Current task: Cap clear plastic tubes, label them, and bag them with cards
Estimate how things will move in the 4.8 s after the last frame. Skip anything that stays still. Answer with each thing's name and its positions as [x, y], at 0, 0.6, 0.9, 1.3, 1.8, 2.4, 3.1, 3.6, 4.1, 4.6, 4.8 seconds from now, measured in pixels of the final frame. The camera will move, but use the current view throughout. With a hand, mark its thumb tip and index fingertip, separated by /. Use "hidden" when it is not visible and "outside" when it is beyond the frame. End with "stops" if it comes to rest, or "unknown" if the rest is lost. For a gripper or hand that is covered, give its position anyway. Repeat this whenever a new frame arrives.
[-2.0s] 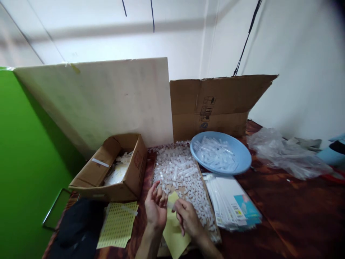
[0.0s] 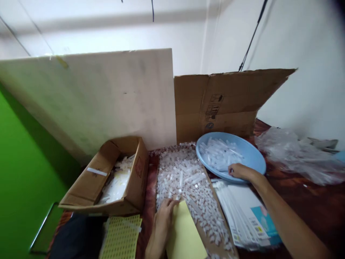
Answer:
clear plastic tube: hidden hidden hidden [228, 158] [198, 199] [194, 209] [194, 205] [207, 198] [189, 204] [190, 205] [190, 201]
left hand: [169, 213]/[180, 201] [175, 208]/[182, 199] [174, 206]/[181, 198] [178, 204]/[178, 200] [183, 201]/[184, 195] [183, 206]/[178, 193] [186, 200]/[184, 193] [181, 192]/[182, 195] [177, 195]/[177, 197] [184, 202]/[184, 202] [180, 198]/[181, 200]
right hand: [231, 173]/[228, 174] [221, 172]/[226, 175] [218, 170]/[224, 172] [224, 165]/[221, 156] [194, 199]/[194, 196] [189, 208]/[192, 208] [190, 201]/[194, 205] [200, 194]/[201, 196] [188, 202]/[190, 204] [195, 199]/[193, 203] [191, 204]/[191, 197]

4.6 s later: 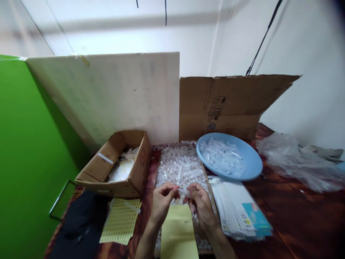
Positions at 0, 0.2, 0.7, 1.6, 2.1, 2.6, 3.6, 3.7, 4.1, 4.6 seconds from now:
clear plastic tube: [184, 192] [185, 189] [191, 192] hidden hidden hidden hidden hidden hidden hidden
clear plastic tube: hidden hidden hidden hidden hidden [233, 160] [174, 199] [174, 199] [172, 196] [175, 197]
left hand: [179, 188]/[179, 189] [176, 185]/[177, 187] [167, 184]/[170, 184] [156, 187]/[158, 183] [166, 203]/[169, 203] [175, 200]/[176, 201] [170, 189]/[165, 177] [171, 189]/[166, 177] [167, 189]/[161, 178] [172, 194]/[167, 179]
right hand: [189, 187]/[187, 192] [185, 191]/[187, 187] [186, 190]/[188, 189] [187, 177]/[188, 173] unknown

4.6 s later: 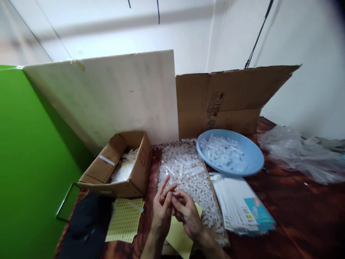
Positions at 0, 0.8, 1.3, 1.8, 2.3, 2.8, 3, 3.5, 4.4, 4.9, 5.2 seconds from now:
clear plastic tube: [176, 195] [175, 203] [178, 196] [196, 202] [195, 198] [187, 197] [184, 199] [186, 200] [175, 203] [170, 189] [170, 189]
left hand: [172, 193]/[167, 177] [171, 204]/[175, 202] [174, 192]/[180, 193] [172, 186]/[174, 182] [170, 189]/[174, 184] [179, 199]/[177, 186] [181, 202]/[179, 196] [179, 202]/[180, 200] [160, 189]/[163, 188] [156, 185]/[157, 183] [176, 209]/[178, 206]
right hand: [172, 197]/[173, 200] [172, 204]/[174, 210] [178, 198]/[175, 199] [189, 199]/[188, 206] [191, 197]/[187, 190] [191, 199]/[185, 195] [189, 201]/[183, 198] [185, 201]/[184, 197] [181, 204]/[179, 203] [185, 186]/[184, 182] [228, 161]/[227, 157]

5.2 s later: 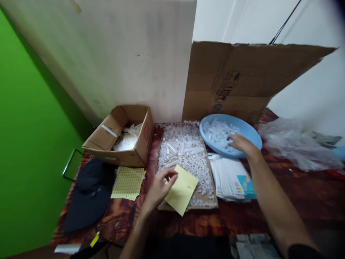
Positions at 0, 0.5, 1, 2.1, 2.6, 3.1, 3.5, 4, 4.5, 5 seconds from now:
plain yellow backing sheet: [181, 189] [172, 186] [176, 187] stops
clear plastic tube: hidden hidden hidden [223, 138] [189, 165] [179, 164] [183, 174] [199, 167] [193, 168] [187, 167]
left hand: [176, 178]/[178, 176] [178, 180]/[181, 181] [177, 174]/[178, 175] [177, 171]/[175, 174] [183, 164]/[183, 166] [172, 164]/[174, 165] [179, 171]/[178, 176] [179, 163]/[183, 164] [178, 160]/[177, 154] [179, 164]/[177, 162]
right hand: [226, 144]/[225, 141] [227, 151]/[229, 151] [223, 151]/[225, 149] [222, 140]/[221, 141] [197, 168]/[189, 166] [185, 167]/[178, 166] [186, 176]/[180, 178] [198, 167]/[195, 163] [193, 170]/[189, 165] [188, 169]/[185, 164]

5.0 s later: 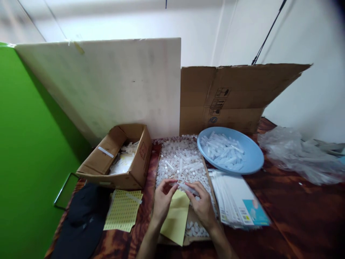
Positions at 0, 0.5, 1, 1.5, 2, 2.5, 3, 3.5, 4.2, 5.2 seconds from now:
clear plastic tube: [187, 188] [187, 189] [189, 191] [187, 190] [179, 196] hidden hidden hidden hidden hidden
clear plastic tube: hidden hidden hidden hidden hidden hidden [227, 159] [210, 188] [189, 195] [246, 191]
left hand: [177, 185]/[176, 182] [179, 187]/[178, 183] [184, 194]/[184, 191] [181, 194]/[181, 192] [161, 181]/[167, 178] [163, 178]/[163, 175] [202, 212]/[207, 215] [189, 193]/[187, 187] [177, 188]/[176, 185] [210, 206]/[216, 205]
right hand: [188, 190]/[184, 184] [188, 192]/[184, 186] [188, 193]/[184, 187] [190, 190]/[189, 187] [186, 198]/[181, 199] [196, 167]/[193, 159] [224, 157]/[228, 158] [206, 189]/[209, 190] [186, 191]/[189, 194] [239, 187]/[236, 184]

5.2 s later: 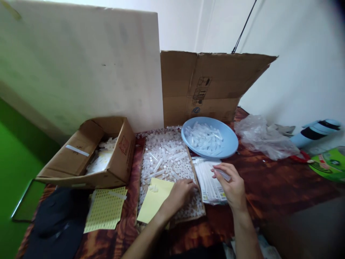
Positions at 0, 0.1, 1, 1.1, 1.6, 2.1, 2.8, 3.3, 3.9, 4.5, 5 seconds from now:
clear plastic tube: [222, 174] [221, 174] [175, 177] [176, 179] [164, 186] hidden hidden hidden hidden hidden hidden
clear plastic tube: hidden hidden hidden hidden hidden hidden [209, 140] [177, 173] [195, 174] [194, 184] [178, 191]
left hand: [193, 192]/[198, 190] [195, 190]/[199, 191] [168, 177]/[169, 174] [170, 181]/[173, 177] [148, 173]/[150, 170] [144, 160]/[148, 158] [140, 163]/[142, 158] [152, 165]/[158, 163] [175, 183]/[177, 180] [177, 187]/[179, 188] [170, 186]/[170, 189]
right hand: [216, 171]/[214, 169] [214, 171]/[212, 169] [177, 176]/[177, 174] [180, 172]/[178, 176] [169, 191]/[164, 191] [186, 148]/[185, 147] [209, 143]/[204, 141] [172, 171]/[171, 173] [188, 172]/[186, 174] [186, 181]/[184, 180] [172, 190]/[171, 195]

